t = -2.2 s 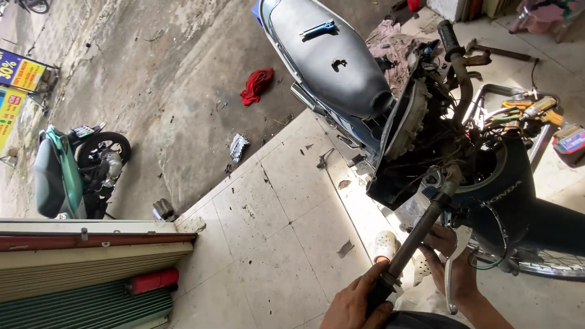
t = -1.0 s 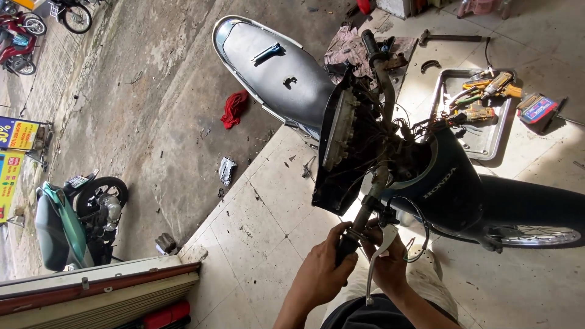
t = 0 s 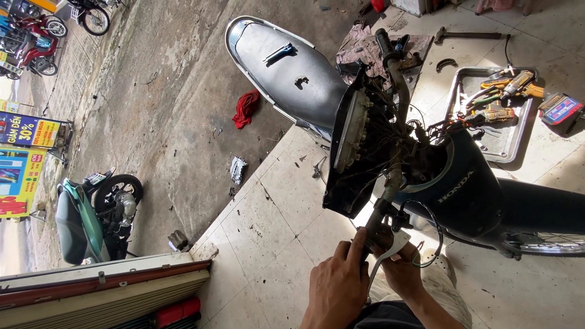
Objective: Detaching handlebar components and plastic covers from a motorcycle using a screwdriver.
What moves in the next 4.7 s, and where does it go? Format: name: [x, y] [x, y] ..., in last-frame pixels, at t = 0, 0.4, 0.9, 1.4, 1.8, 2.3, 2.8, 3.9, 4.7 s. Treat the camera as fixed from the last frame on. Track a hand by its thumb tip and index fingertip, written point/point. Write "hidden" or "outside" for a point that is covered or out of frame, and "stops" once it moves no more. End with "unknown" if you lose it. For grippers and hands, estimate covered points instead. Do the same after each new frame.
left hand: [365, 263]/[363, 227] [357, 265]/[365, 228] [363, 262]/[367, 228] [368, 261]/[367, 227] [372, 255]/[362, 227] [372, 250]/[357, 252] [372, 251]/[357, 250] [371, 247]/[362, 250] [361, 234]/[378, 237]
right hand: [370, 250]/[369, 239] [371, 250]/[371, 234] [373, 250]/[373, 233] [374, 248]/[376, 237] [376, 251]/[379, 233] [381, 246]/[385, 230] [375, 249]/[379, 235] [375, 246]/[385, 231] [382, 247]/[389, 232]

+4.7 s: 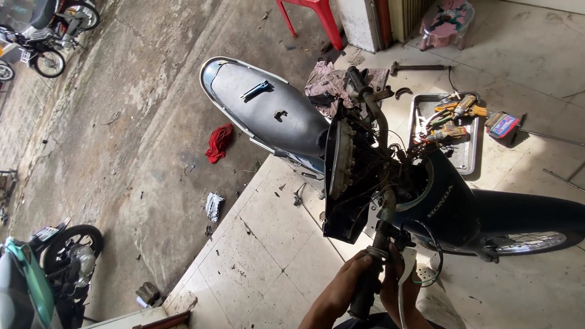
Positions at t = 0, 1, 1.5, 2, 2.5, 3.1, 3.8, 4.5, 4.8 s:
black rubber throttle grip: [367, 283] [380, 287] [382, 299] [376, 302] [379, 292] [375, 295] [373, 289] [378, 310] [381, 310]
motorcycle handlebar assembly: [385, 169] [373, 166] [369, 163] stops
left hand: [368, 257]/[383, 258] [377, 256]/[388, 256] [376, 254]/[377, 256] [372, 256]/[374, 256] [364, 242]/[383, 255] [365, 244]/[380, 250] stops
right hand: [383, 268]/[387, 251] [383, 288]/[370, 273] [392, 295]/[367, 298] [388, 302]/[372, 289] [372, 290]/[390, 282] [384, 303]/[373, 284] [356, 288]/[394, 287] [358, 311]/[394, 313] [363, 311]/[398, 313]

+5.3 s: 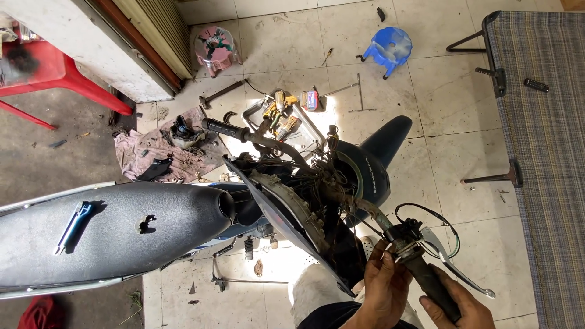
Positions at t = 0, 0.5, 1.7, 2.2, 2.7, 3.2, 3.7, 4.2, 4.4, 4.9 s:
black rubber throttle grip: [431, 284] [425, 282] [423, 281] [416, 280] stops
small black throttle housing clamp: [146, 223] [146, 223] [146, 223] [146, 223] [146, 223] [135, 225] [135, 242] [196, 240] [259, 281] [415, 261]
motorcycle handlebar assembly: [328, 185] [328, 185] [328, 181] [322, 185] [317, 178] stops
left hand: [390, 252]/[397, 238] [391, 252]/[391, 238] [385, 228]/[376, 231] [390, 229]/[384, 224] [232, 256]/[231, 248] [138, 267]/[139, 263] [118, 247]/[121, 239] [196, 258]/[192, 241] [260, 301]/[247, 289] [374, 287]/[358, 241]
right hand: [422, 299]/[437, 268] [416, 305]/[433, 265] [408, 300]/[430, 259] unknown

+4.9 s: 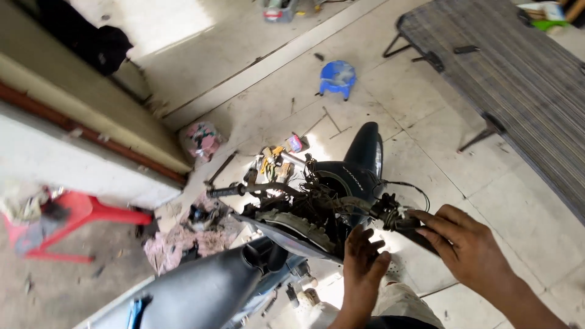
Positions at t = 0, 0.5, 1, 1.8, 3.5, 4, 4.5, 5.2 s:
small black throttle housing clamp: [408, 220] [381, 213] [380, 224] [389, 216] [387, 220] [391, 219] [386, 222] [391, 220]
yellow and red screwdriver: hidden hidden hidden hidden outside [379, 328] [369, 291] [418, 134]
motorcycle handlebar assembly: [315, 203] [315, 203] [315, 203] [317, 200] [315, 202] [324, 192] [315, 195] [315, 195]
left hand: [386, 255]/[361, 227] [365, 232]/[388, 219] [380, 222]/[386, 224] [382, 218]/[390, 220] [389, 221]/[391, 218] [384, 211]/[386, 217] [375, 213]/[382, 221] [385, 220]/[386, 223]
right hand: [425, 234]/[412, 211] [415, 198]/[389, 212] [387, 204]/[400, 214] [421, 205]/[404, 204] [390, 212]/[386, 207] unknown

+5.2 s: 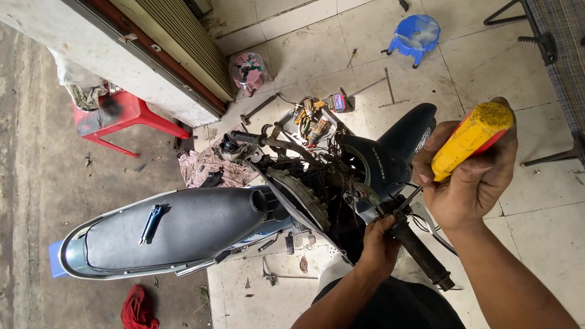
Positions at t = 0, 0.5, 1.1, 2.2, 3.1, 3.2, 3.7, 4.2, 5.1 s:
yellow and red screwdriver: [454, 155] [383, 168] [360, 173] [357, 183] [353, 187] [356, 185] [352, 199] [345, 169] [330, 153]
right hand: [479, 166]/[489, 110] [378, 191]/[371, 169] [374, 207]/[358, 189] [374, 210]/[357, 199] [369, 217]/[360, 196] [368, 218]/[364, 202] [370, 220]/[340, 195] [330, 178]/[331, 147] [314, 173]/[318, 146]

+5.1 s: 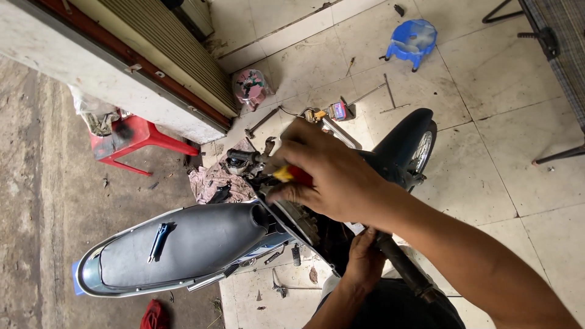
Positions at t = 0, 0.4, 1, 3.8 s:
black rubber throttle grip: [406, 270] [406, 270] [406, 270] [427, 292]
yellow and red screwdriver: [294, 176] [295, 172] [291, 199] hidden
motorcycle handlebar assembly: [315, 196] [315, 193] [306, 191] [320, 185]
left hand: [374, 229]/[381, 224] [374, 230]/[382, 226] [379, 226]/[388, 227] [401, 217]/[371, 222]
right hand: [274, 198]/[274, 173] [265, 195]/[278, 170] [280, 207]/[276, 202] [471, 249]/[458, 255]

